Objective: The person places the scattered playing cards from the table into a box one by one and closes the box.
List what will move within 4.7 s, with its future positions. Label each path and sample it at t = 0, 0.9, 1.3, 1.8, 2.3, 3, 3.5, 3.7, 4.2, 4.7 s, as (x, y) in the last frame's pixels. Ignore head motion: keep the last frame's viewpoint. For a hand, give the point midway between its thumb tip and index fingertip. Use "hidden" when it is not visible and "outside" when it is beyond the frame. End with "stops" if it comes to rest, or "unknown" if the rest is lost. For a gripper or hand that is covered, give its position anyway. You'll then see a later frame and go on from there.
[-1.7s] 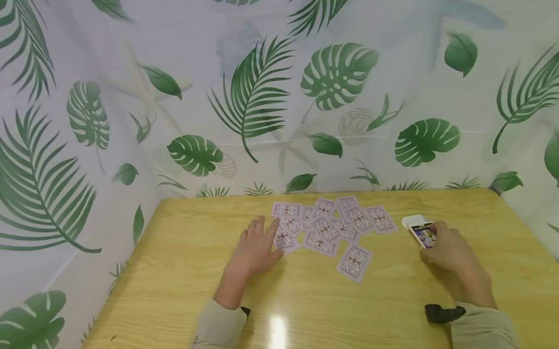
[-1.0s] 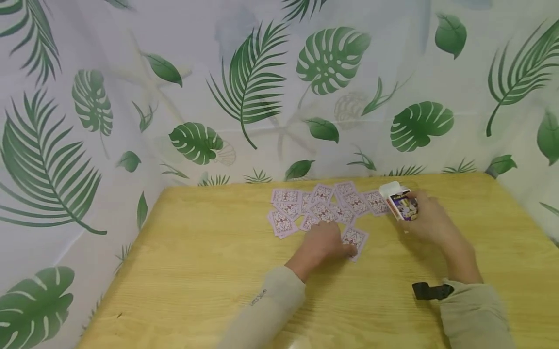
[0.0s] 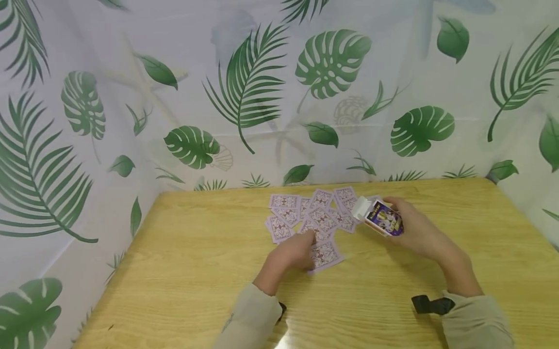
purple playing card box: (383, 218) (358, 230) (352, 237) (351, 239) (351, 238) (353, 235) (350, 235) (350, 238) stops
pink patterned playing card: (324, 256) (306, 219) (309, 226) (312, 230) (311, 227) (313, 226) (320, 230) (322, 232) stops
left hand: (319, 249) (303, 208) (307, 212) (309, 213) (303, 212) (305, 214) (314, 215) (318, 218) (326, 226) (328, 226)
right hand: (385, 214) (359, 225) (352, 231) stops

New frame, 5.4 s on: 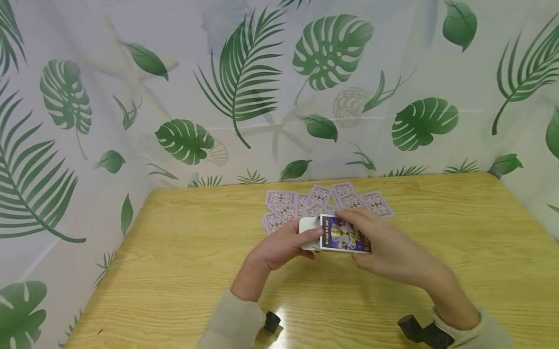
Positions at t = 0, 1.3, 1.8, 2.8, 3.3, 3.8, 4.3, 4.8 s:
purple playing card box: (345, 235) (352, 225) stops
pink patterned playing card: hidden (281, 231) (279, 231) (268, 248) (269, 253) (279, 229) (294, 208) (303, 214)
left hand: (330, 226) (290, 217) (278, 237) (275, 237) (270, 237) (273, 224) (285, 205) (293, 206)

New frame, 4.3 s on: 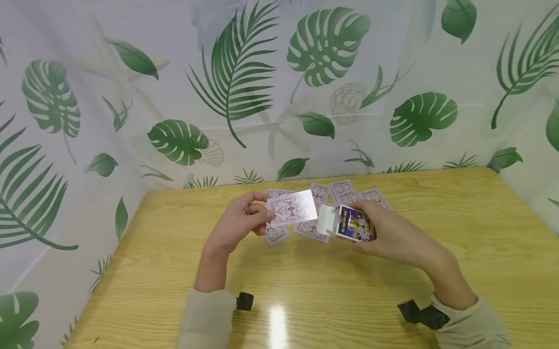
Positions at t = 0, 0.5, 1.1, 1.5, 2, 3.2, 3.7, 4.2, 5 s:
purple playing card box: (355, 225) (352, 225) (351, 229) (351, 234) (349, 233) (347, 230) (349, 229) (349, 230) (346, 235)
pink patterned playing card: (292, 208) (301, 215) (306, 224) (306, 227) (306, 226) (305, 222) (312, 226) (318, 227) (319, 234)
left hand: (282, 206) (291, 206) (296, 212) (298, 213) (297, 211) (293, 212) (301, 216) (306, 217) (315, 222)
right hand: (353, 222) (350, 221) (348, 225) (348, 228) (345, 227) (341, 225) (343, 225) (344, 225) (342, 229)

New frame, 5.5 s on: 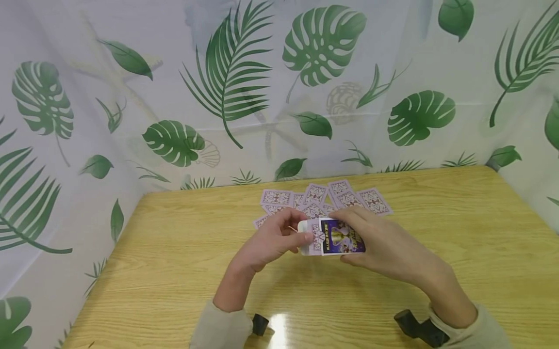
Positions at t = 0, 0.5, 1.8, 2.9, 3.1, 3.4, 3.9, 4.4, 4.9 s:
pink patterned playing card: (265, 224) (265, 224) (265, 224) (271, 230) (272, 230) (271, 236) (268, 236) (271, 227) (298, 212)
left hand: (317, 226) (322, 229) (319, 228) (277, 216) (277, 218) (275, 224) (267, 226) (266, 223) (291, 210)

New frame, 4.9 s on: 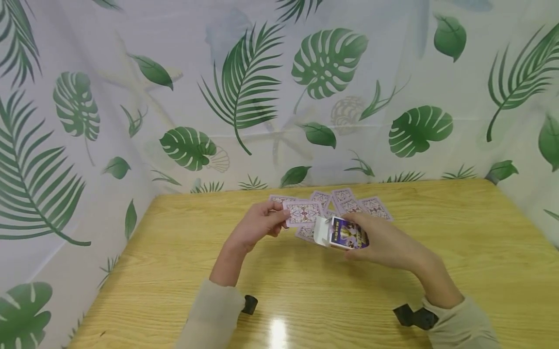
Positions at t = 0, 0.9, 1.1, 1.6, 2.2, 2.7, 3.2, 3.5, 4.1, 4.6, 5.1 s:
pink patterned playing card: (302, 214) (299, 206) (310, 195) (313, 209) (309, 224) (308, 227) (308, 231) (309, 231) (311, 231) (313, 230) (318, 234)
left hand: (295, 213) (294, 205) (300, 199) (302, 210) (298, 222) (296, 224) (296, 226) (298, 226) (299, 223) (302, 223) (309, 227)

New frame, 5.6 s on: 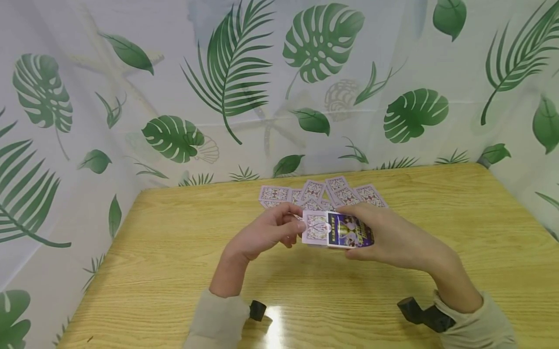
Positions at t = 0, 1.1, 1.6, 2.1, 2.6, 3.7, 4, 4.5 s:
purple playing card box: (350, 231) (345, 236) (345, 236) (346, 236) (345, 235) (346, 236) (350, 233) (362, 222)
left hand: (312, 219) (326, 227) (327, 229) (328, 230) (327, 230) (328, 229) (323, 225) (303, 214)
right hand: (343, 227) (340, 232) (339, 232) (340, 232) (340, 232) (339, 231) (344, 229) (356, 221)

